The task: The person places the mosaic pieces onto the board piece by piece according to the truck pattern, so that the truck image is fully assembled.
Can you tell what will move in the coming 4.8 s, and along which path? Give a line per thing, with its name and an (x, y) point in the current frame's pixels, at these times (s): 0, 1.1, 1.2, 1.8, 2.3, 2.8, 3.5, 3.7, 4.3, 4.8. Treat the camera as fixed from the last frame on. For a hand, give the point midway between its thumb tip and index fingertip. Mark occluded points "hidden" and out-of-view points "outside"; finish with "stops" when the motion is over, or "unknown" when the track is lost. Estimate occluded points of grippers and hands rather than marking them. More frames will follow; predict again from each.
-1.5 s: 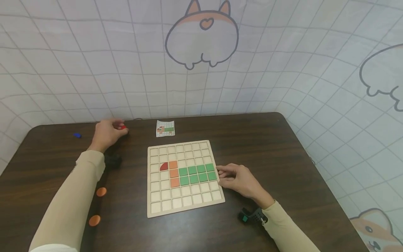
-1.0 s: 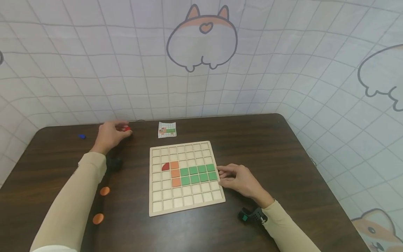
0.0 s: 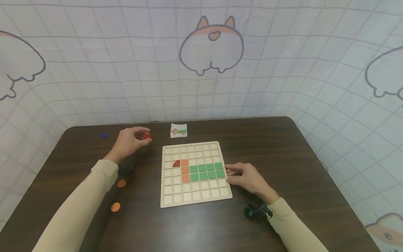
red quarter-circle tile: (147, 137) (162, 163) (163, 164) (167, 169) stops
left hand: (152, 136) (166, 161) (167, 163) (171, 168) (171, 169) (172, 169) (172, 169) (169, 167) (151, 162) (133, 158)

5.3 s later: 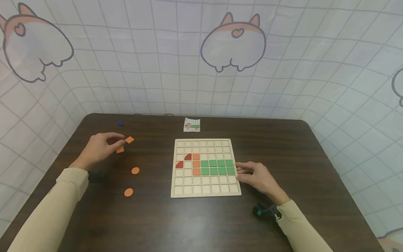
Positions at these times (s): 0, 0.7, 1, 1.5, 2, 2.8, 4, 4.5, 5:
orange square tile: (120, 150) (120, 149) (120, 149) (123, 147) (139, 147) (162, 156) (186, 170) stops
left hand: (128, 140) (125, 146) (125, 147) (128, 146) (142, 146) (165, 156) (188, 169) stops

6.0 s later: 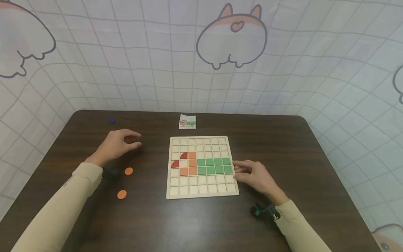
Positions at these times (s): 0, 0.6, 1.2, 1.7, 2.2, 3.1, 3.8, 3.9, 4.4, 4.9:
orange square tile: (122, 138) (122, 138) (123, 138) (127, 141) (133, 144) (150, 152) (165, 163) (168, 164) (172, 169) (174, 172)
left hand: (143, 140) (127, 135) (126, 136) (131, 139) (136, 142) (153, 151) (168, 161) (170, 163) (174, 168) (175, 170)

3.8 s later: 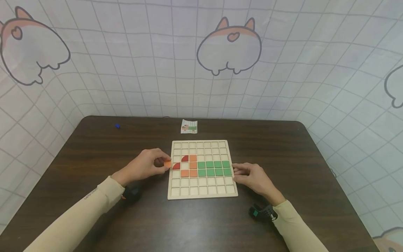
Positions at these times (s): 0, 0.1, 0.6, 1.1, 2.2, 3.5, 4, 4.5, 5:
orange square tile: (167, 164) (170, 165) (174, 170) stops
left hand: (170, 163) (172, 165) (176, 169) (177, 171) (172, 164) (123, 128) (122, 127) (123, 132) (124, 131)

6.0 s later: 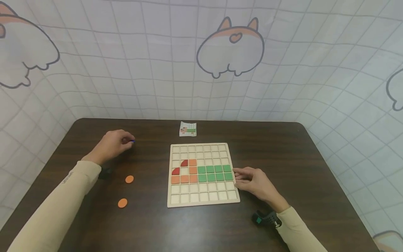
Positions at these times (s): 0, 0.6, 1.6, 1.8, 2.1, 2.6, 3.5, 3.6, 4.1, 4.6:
small blue semicircle tile: (133, 141) (145, 146) (169, 159) (174, 163) (180, 166) (185, 168) stops
left hand: (136, 142) (148, 146) (170, 160) (175, 164) (181, 166) (187, 167) (188, 167) (188, 167) (188, 167) (177, 163)

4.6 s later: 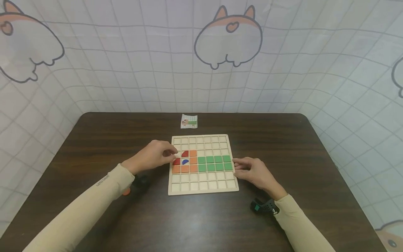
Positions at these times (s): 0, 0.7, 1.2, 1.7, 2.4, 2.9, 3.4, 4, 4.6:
orange round tile: (132, 169) (132, 169) (132, 168) (132, 168) (152, 162) (168, 162) (179, 163) (197, 167) (211, 172)
left hand: (178, 155) (147, 156) (137, 165) (137, 167) (156, 161) (171, 161) (182, 163) (200, 167) (213, 172)

